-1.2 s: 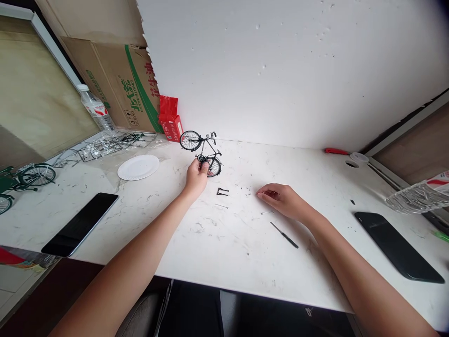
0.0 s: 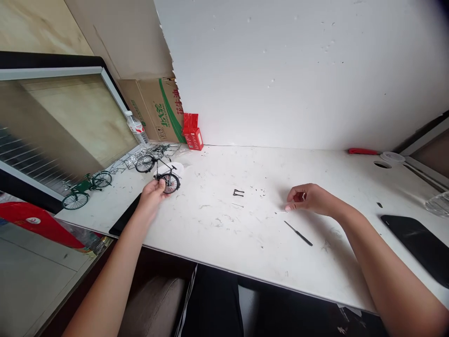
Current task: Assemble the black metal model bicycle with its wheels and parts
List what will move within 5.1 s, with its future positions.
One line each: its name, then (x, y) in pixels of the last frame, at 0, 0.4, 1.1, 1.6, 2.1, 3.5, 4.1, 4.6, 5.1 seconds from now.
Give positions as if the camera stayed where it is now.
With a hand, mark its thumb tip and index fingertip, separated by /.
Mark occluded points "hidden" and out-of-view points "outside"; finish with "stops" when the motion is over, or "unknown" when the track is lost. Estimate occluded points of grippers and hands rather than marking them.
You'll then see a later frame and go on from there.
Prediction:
black model bicycle: (159, 171) (182, 192) (168, 190) (172, 189) (175, 188) stops
left hand: (168, 177)/(167, 181) (188, 201)/(187, 201) (180, 198)/(178, 202) (182, 199)/(179, 205) (184, 200)/(178, 206) stops
right hand: (285, 208)/(292, 206) (281, 200)/(284, 201) (281, 197)/(283, 201) (279, 198)/(284, 203) (270, 201)/(273, 203) (273, 199)/(277, 204) (276, 206)/(279, 209) (275, 205)/(277, 208) (280, 200)/(280, 204)

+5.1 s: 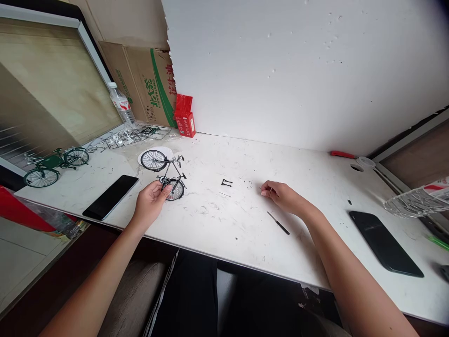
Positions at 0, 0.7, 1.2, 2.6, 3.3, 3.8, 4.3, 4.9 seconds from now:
right hand: (265, 191)/(265, 196) (265, 191)/(265, 196) (266, 187)/(267, 189) (266, 189)/(266, 192) (269, 180)/(261, 182) (269, 180)/(265, 181) (263, 186)/(262, 188) (262, 192)/(260, 193)

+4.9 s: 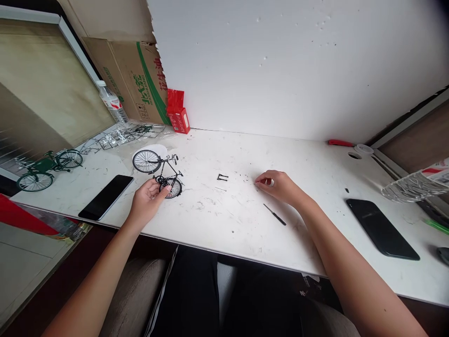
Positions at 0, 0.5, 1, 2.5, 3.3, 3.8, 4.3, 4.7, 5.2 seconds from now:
black model bicycle: (159, 172) (160, 172) (159, 172) (220, 146) (226, 151) (227, 149) (226, 151) stops
black U-shaped kickstand: (222, 177) (222, 177) (225, 178) (240, 162) (243, 165) stops
left hand: (171, 188)/(162, 189) (173, 189)/(164, 188) (173, 190)/(162, 189) (230, 151)/(228, 154) (234, 155)/(235, 158) (234, 153)/(235, 157) (234, 154)/(235, 158) stops
right hand: (259, 184)/(257, 186) (235, 180)/(228, 171) (229, 179)/(219, 172) (245, 166)/(243, 164) (245, 167)/(243, 166) stops

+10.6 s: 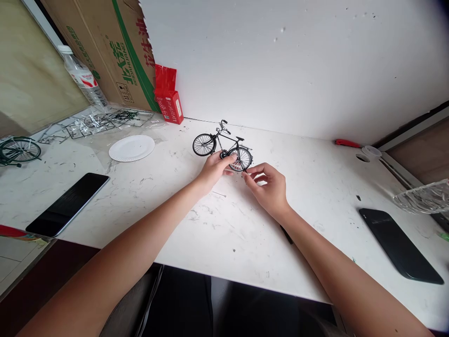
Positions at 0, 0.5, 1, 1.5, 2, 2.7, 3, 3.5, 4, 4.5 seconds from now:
thin silver axle pin: (220, 194) (220, 194) (220, 194) (223, 192) (223, 190) (235, 180) (243, 172) (251, 162) (248, 164) (248, 165)
right hand: (244, 173)/(248, 174) (228, 194)/(228, 191) (229, 193)/(228, 197) (232, 192)/(232, 195) (229, 194)/(229, 196) (238, 186)/(233, 184) (245, 173)/(244, 175) (258, 161)/(257, 166) (249, 166)/(248, 168) (250, 166)/(250, 169)

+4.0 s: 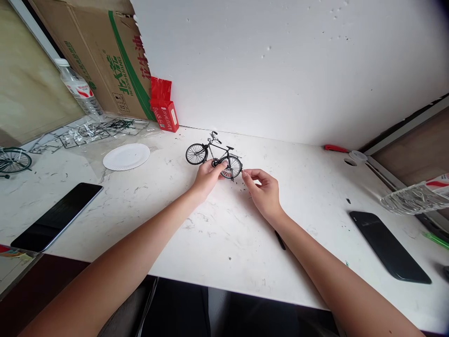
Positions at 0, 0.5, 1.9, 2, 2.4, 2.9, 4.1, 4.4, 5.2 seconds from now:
black model bicycle: (214, 156) (214, 156) (215, 158) (215, 158) (215, 158) (221, 161) stops
black U-shaped kickstand: (232, 175) (232, 175) (231, 176) (231, 176) (231, 176) (234, 182) stops
left hand: (229, 162)/(227, 165) (229, 162)/(226, 166) (229, 163)/(226, 165) (228, 162)/(225, 165) (228, 162)/(226, 166) (234, 168)/(231, 170) (236, 167)/(233, 171) (241, 173)/(240, 172) (242, 177)/(242, 173)
right hand: (243, 173)/(242, 175) (243, 173)/(244, 175) (245, 174)/(246, 178) (245, 174)/(246, 178) (247, 172)/(247, 175) (246, 173)/(250, 168) (242, 178)/(238, 179) (246, 177)/(242, 178) (248, 178)/(242, 179)

